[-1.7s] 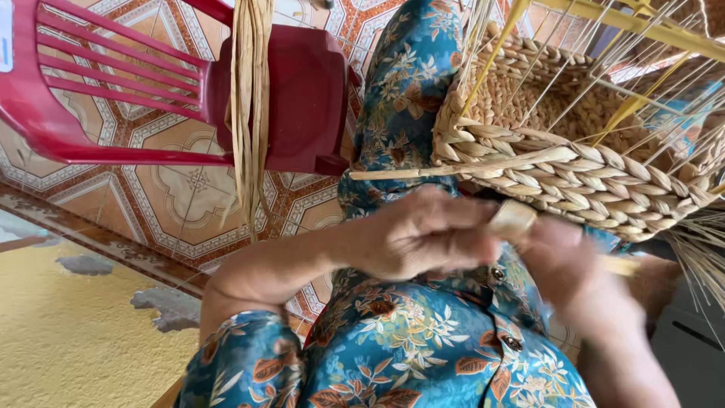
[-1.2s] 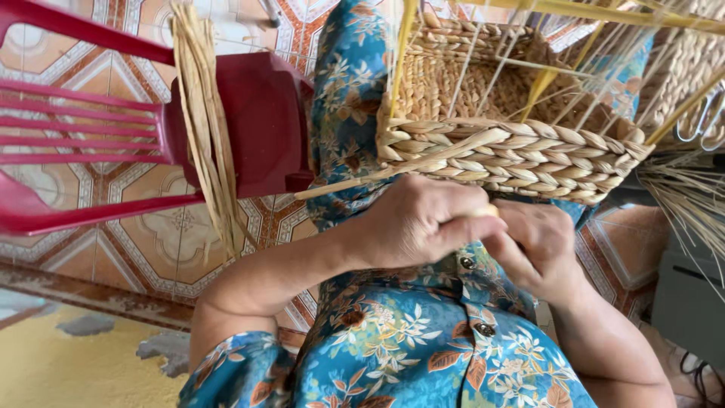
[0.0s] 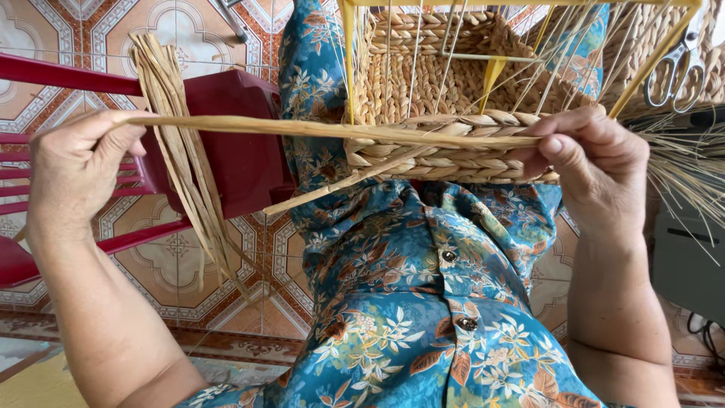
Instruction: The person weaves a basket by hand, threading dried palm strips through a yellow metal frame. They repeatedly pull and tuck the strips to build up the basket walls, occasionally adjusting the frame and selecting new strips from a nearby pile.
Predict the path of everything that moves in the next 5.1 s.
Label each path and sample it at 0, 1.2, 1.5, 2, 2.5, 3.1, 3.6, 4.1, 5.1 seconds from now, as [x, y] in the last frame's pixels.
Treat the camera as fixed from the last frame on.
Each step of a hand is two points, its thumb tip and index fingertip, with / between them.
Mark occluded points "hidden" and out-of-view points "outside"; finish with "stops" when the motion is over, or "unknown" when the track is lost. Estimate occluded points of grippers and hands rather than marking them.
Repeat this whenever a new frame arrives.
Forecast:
woven basket with yellow metal frame: [470, 85] [476, 89] [470, 89] [474, 85] [475, 81] [481, 83] [486, 83] [479, 89] [479, 90]
dried palm strip: [328, 129] [308, 155] [307, 143] [300, 159] [296, 157] [261, 172] [268, 192] [366, 175] [283, 199]
left hand: [143, 124]/[148, 114] [454, 130]/[452, 114] [450, 139]/[449, 122] [456, 123]/[440, 119] [448, 141]/[436, 119] [419, 126]/[416, 117] [450, 111]/[445, 109] [367, 116]/[362, 110] [417, 135]/[419, 132]
right hand: [545, 142]/[541, 143] [473, 132]/[490, 134] [466, 150]/[483, 148] [465, 139]/[474, 136] [475, 101]/[481, 103] [441, 141]/[446, 119] [465, 110]/[470, 101] [450, 108]/[457, 111] [446, 113]/[452, 104]

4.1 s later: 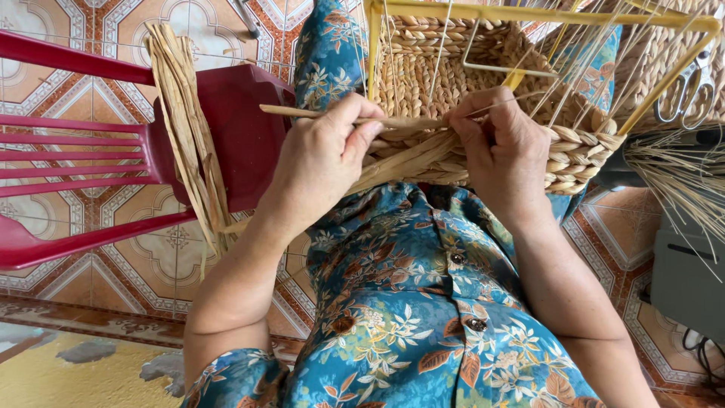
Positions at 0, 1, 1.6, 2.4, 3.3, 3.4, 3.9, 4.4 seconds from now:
dried palm strip: [374, 173] [290, 193] [339, 60] [233, 64] [206, 147] [246, 140] [266, 188] [350, 164]
left hand: [380, 114]/[374, 108] [427, 136]/[430, 133] [424, 136]/[408, 139] [403, 135]/[386, 84] [395, 168]/[364, 149] [408, 136]/[378, 144] [417, 139]/[415, 121] [355, 125]/[344, 105]
right hand: [462, 110]/[469, 113] [457, 116]/[463, 107] [434, 124]/[445, 115] [429, 125]/[425, 111] [409, 130]/[413, 114] [416, 121]/[422, 111] [411, 126]/[414, 114] [420, 112]/[427, 103]

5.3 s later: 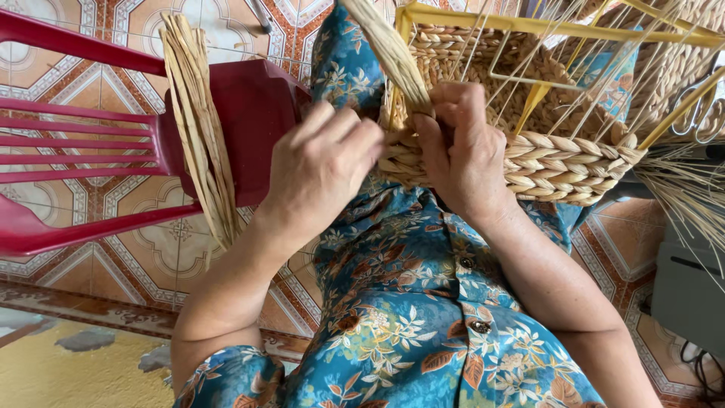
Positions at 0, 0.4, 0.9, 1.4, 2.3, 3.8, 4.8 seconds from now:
woven basket with yellow metal frame: [515, 102] [517, 101] [510, 100] [510, 100] [514, 111] [463, 92] [443, 121]
dried palm strip: [385, 45] [408, 42] [388, 56] [265, 60] [280, 113] [535, 201] [467, 225]
left hand: [390, 152]/[377, 140] [386, 89]/[407, 62] [330, 97]/[335, 90] [237, 62]/[258, 59] [384, 191]/[369, 141] [301, 71]/[295, 71] [515, 181]/[513, 177]
right hand: [423, 113]/[440, 97] [417, 102]/[425, 98] [466, 110]/[448, 97] [572, 112]/[562, 108] [418, 130]/[408, 95] [602, 127]/[613, 105] [541, 160]/[552, 154]

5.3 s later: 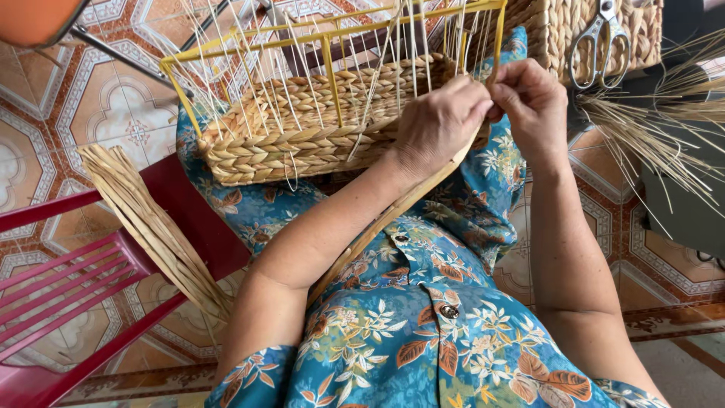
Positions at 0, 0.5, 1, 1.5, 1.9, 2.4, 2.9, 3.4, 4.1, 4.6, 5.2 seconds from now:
woven basket with yellow metal frame: [346, 108] [347, 110] [351, 113] [363, 110] stops
dried palm strip: [391, 213] [397, 211] [389, 223] [380, 241] stops
dried palm strip: hidden hidden hidden hidden hidden [164, 177] [336, 178] [363, 163] [311, 177] [295, 185] [310, 218]
left hand: [499, 96]/[489, 97] [465, 96]/[450, 107] [397, 113]/[401, 103] [180, 190]/[165, 194] [194, 205]/[180, 208] [154, 192]/[160, 184] [321, 191]/[314, 166] [356, 181]/[355, 160] [463, 168]/[464, 134] [466, 163]/[468, 137] [469, 127]/[468, 121]
right hand: [488, 79]/[488, 76] [486, 86]/[491, 82] [510, 74]/[511, 61] [635, 65]/[621, 59] [628, 56]/[618, 59] [627, 58]/[618, 58] [509, 156]/[503, 114] [495, 150]/[509, 152] [476, 153]/[487, 146] [473, 156]/[482, 149] [507, 101]/[511, 84]

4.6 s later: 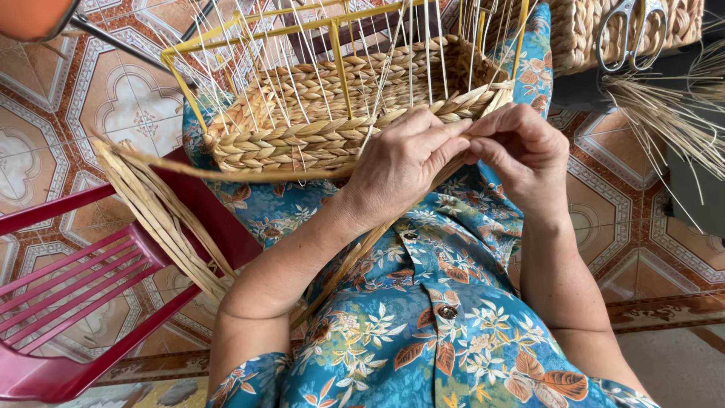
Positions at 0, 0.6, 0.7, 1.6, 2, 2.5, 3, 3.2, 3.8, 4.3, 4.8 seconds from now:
dried palm strip: [368, 241] [368, 241] [368, 241] [368, 241] [503, 121] [480, 103] [430, 133] [409, 145] [407, 192] [464, 106] [337, 64]
dried palm strip: [289, 176] [307, 209] [274, 240] [324, 173] [356, 180] [279, 164] [289, 42] [435, 20] [437, 103] [286, 139] [278, 126]
left hand: [466, 149]/[468, 121] [469, 110]/[468, 104] [486, 100]/[480, 95] [481, 95]/[467, 95] [463, 127]/[472, 85] [447, 114]/[447, 108] [465, 77]/[445, 87] [467, 73]/[467, 82] [425, 114]/[414, 93] [430, 106]/[429, 101] [447, 100]/[442, 112]
right hand: [473, 142]/[483, 134] [511, 81]/[515, 62] [496, 79]/[503, 66] [490, 111]/[502, 105] [494, 69]/[500, 61] [504, 75]/[501, 64] [475, 79]/[484, 79] [485, 78]/[490, 74] [476, 78]/[480, 77] [484, 72]/[483, 65] [460, 86]/[467, 78]

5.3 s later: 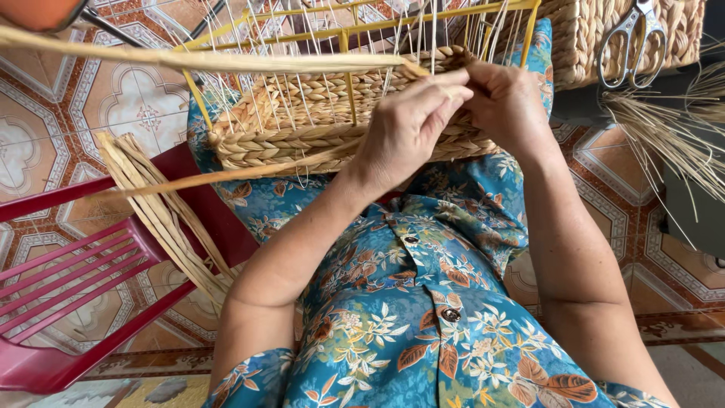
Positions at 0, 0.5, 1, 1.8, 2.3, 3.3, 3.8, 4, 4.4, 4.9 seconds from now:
dried palm strip: [261, 62] [278, 145] [262, 114] [263, 119] [257, 119] [217, 131] [270, 186] [252, 136] [255, 100] [247, 132]
dried palm strip: [255, 172] [250, 173] [257, 199] [303, 146] [390, 32] [274, 117] [297, 137] [276, 156] [309, 69] [347, 57]
left hand: [455, 96]/[461, 80] [411, 121]/[399, 104] [420, 138]/[426, 108] [418, 101]/[423, 112] [433, 103]/[418, 110] [398, 134]/[394, 129] [414, 166]/[414, 104] [392, 134]/[404, 123] [425, 102]/[411, 112] [440, 109]/[448, 82]
right hand: [456, 86]/[450, 85] [455, 86]/[465, 83] [466, 77]/[468, 69] [443, 101]/[442, 101] [455, 89]/[457, 82] [444, 94]/[452, 86] [459, 82]/[463, 71] [445, 112]/[440, 95] [439, 100]/[445, 95] [432, 92]/[425, 91]

